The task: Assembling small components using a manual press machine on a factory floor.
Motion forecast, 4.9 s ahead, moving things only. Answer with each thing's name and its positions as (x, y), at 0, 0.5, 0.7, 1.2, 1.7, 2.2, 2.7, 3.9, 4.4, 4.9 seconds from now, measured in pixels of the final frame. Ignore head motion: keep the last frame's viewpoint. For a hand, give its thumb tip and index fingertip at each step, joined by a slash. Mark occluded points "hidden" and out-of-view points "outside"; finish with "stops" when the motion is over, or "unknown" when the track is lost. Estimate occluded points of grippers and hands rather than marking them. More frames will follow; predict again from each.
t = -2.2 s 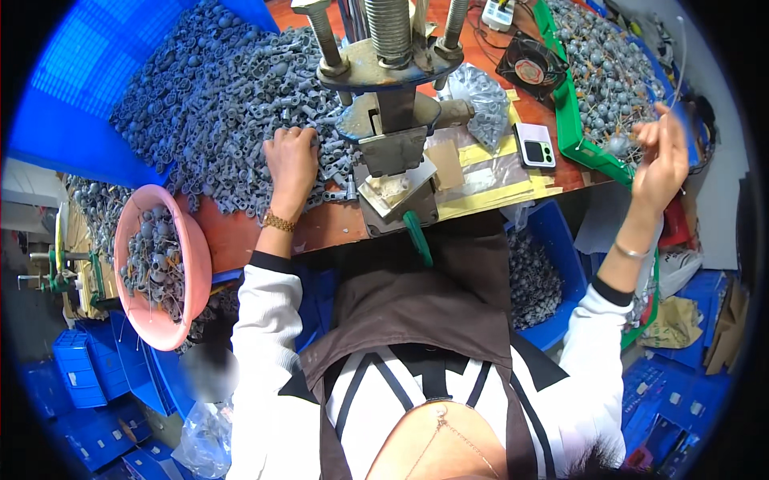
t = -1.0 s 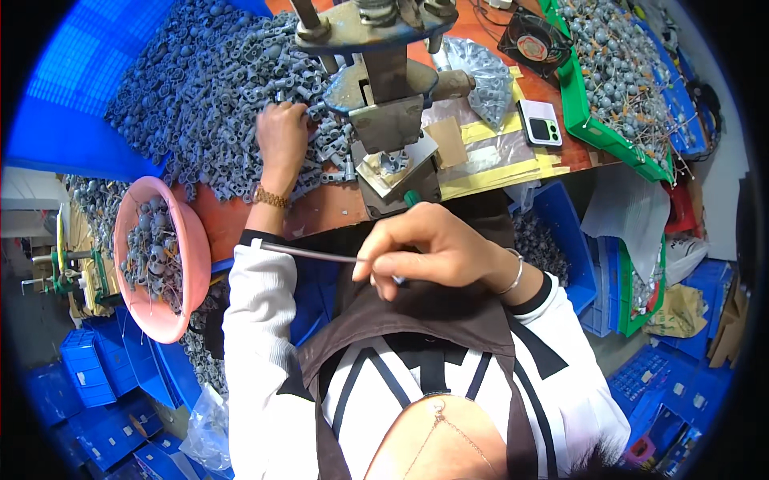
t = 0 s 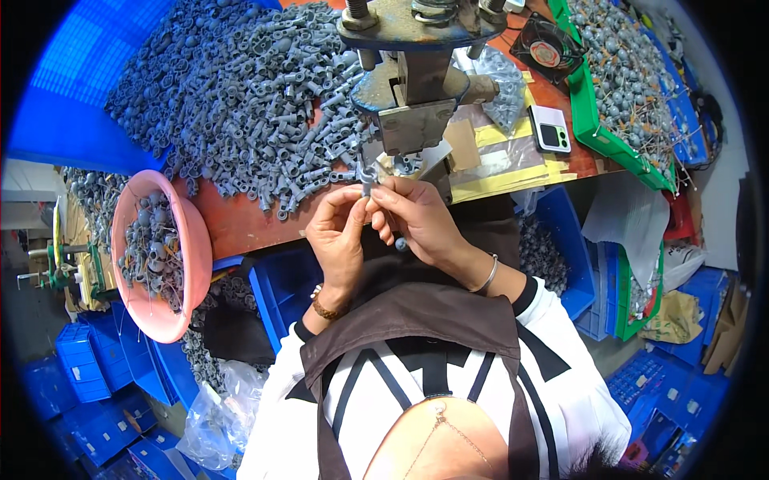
wire with gray ball fitting: (386, 220) (400, 222) (413, 208) (410, 191) (413, 191) (424, 190) (400, 185) hidden hidden hidden
small gray plastic sleeve: (367, 184) (389, 214) (385, 207) (397, 185) (403, 167) (408, 156) (395, 163) hidden hidden hidden
press lever with red knob: hidden hidden hidden hidden hidden hidden (488, 238) (427, 11) stops
left hand: (365, 200)/(359, 186) (352, 219)/(359, 207) (272, 210)/(256, 192) (399, 198)/(393, 184) (399, 179)/(394, 163) (402, 174)/(401, 158) (388, 179)/(384, 163) (203, 201)/(188, 195) (334, 184)/(316, 162) (334, 187)/(313, 169)
right hand: (381, 188)/(372, 207) (402, 195)/(391, 203) (398, 194)/(393, 196) (413, 191)/(412, 168) (417, 186)/(417, 159) (488, 0)/outside (470, 270)/(499, 264) (479, 221)/(488, 208) (636, 197)/(650, 206) (638, 99)/(662, 109)

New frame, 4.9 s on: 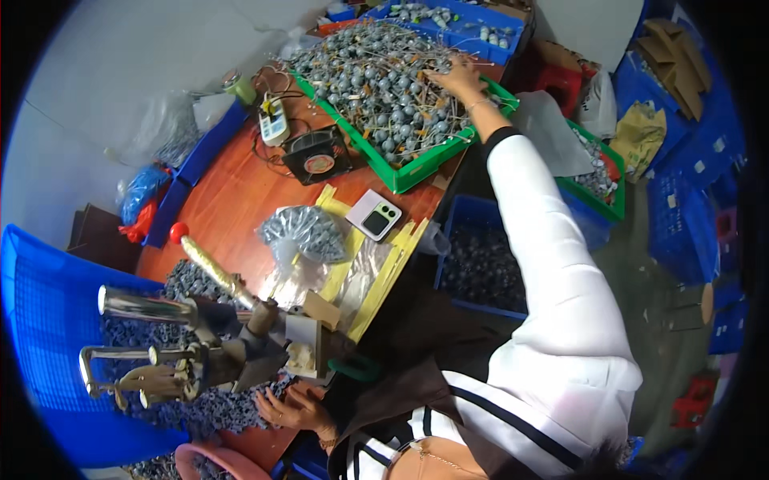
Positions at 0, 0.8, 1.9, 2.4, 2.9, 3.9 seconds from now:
wire with gray ball fitting: hidden hidden hidden (375, 64) (375, 9) (305, 444)
right hand: (428, 76)/(454, 53) (374, 74)/(386, 85) (361, 61)/(364, 60) (375, 67)/(388, 70) outside (328, 432)/(332, 438)

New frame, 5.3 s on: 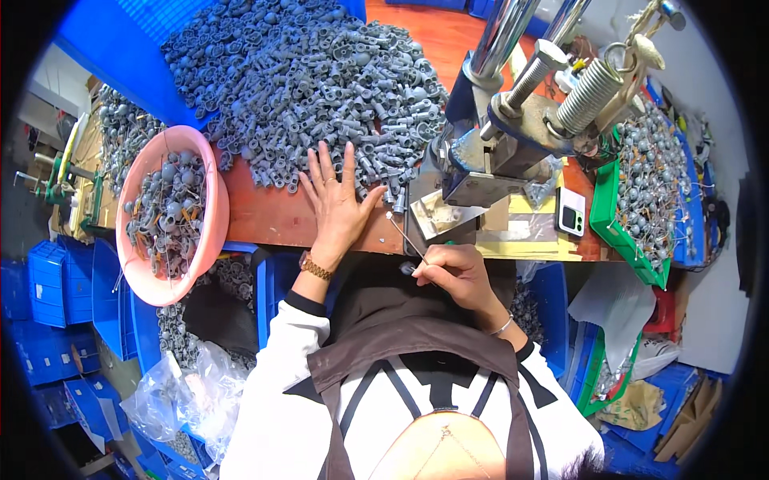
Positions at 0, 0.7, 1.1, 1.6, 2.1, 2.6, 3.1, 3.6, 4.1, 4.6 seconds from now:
wire with gray ball fitting: (412, 245) (408, 244) (409, 243) (393, 263) (382, 276) (392, 268) (375, 248) (390, 245) (384, 247) (438, 279)
round gray plastic socket: hidden hidden (306, 159) (354, 193) (448, 205) stops
small gray plastic sleeve: hidden hidden hidden hidden hidden hidden hidden (358, 190) (367, 233) (405, 251)
left hand: (381, 187)/(350, 144) (324, 145)/(309, 146) (319, 149)/(307, 146) (371, 189)/(374, 173) (448, 216)/(451, 209) (442, 210)/(446, 204) (373, 201)/(374, 187) (362, 201)/(364, 190) (362, 236)/(368, 213) (391, 252)/(398, 231)
right hand: (427, 268)/(422, 274) (425, 267)/(420, 272) (424, 267)/(420, 272) (415, 280)/(412, 282) (402, 294)/(407, 290) (403, 288)/(402, 279) (390, 275)/(388, 273) (398, 265)/(394, 269) (402, 266)/(391, 276) (462, 312)/(458, 316)

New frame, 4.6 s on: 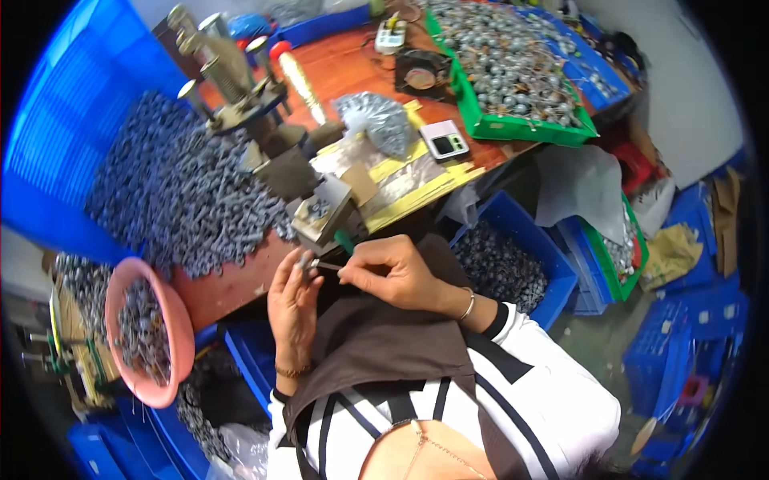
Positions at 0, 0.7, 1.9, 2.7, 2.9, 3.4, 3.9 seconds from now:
press lever with red knob: (300, 86) (300, 86) (300, 86) (300, 86) (307, 81) (375, 219) (293, 68)
wire with gray ball fitting: (333, 266) (340, 254) (324, 228) (327, 224) (324, 224) (310, 229) (306, 273)
round gray plastic socket: (317, 209) (317, 209) (317, 209) (320, 209) (318, 207) (301, 217) (241, 267)
small gray plastic sleeve: (309, 263) (330, 245) (316, 230) (316, 213) (312, 210) (297, 221) (244, 267)
left hand: (296, 269)/(296, 251) (320, 246)/(327, 236) (322, 237)/(313, 225) (316, 225)/(311, 212) (315, 225)/(310, 212) (305, 226)/(299, 219) (209, 301)/(228, 294)
right hand: (347, 277)/(351, 283) (346, 259)/(353, 260) (326, 224)/(326, 218) (347, 170)/(348, 173) (314, 75)/(304, 79) (345, 222)/(365, 195) (502, 70)/(498, 72)

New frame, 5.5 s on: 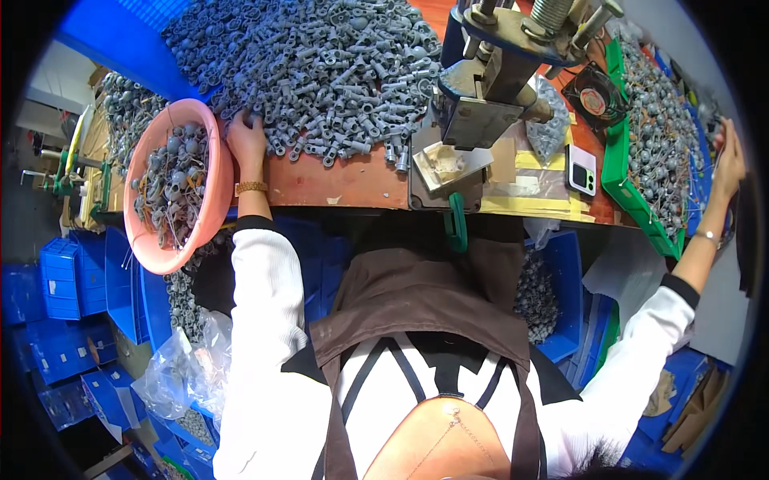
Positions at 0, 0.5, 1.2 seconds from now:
wire with gray ball and orange sleeve: hidden (593, 263) (454, 273)
round gray plastic socket: (249, 118) (290, 108) (450, 159)
left hand: (256, 118)/(247, 113) (301, 116)/(288, 107) (449, 173)/(444, 146)

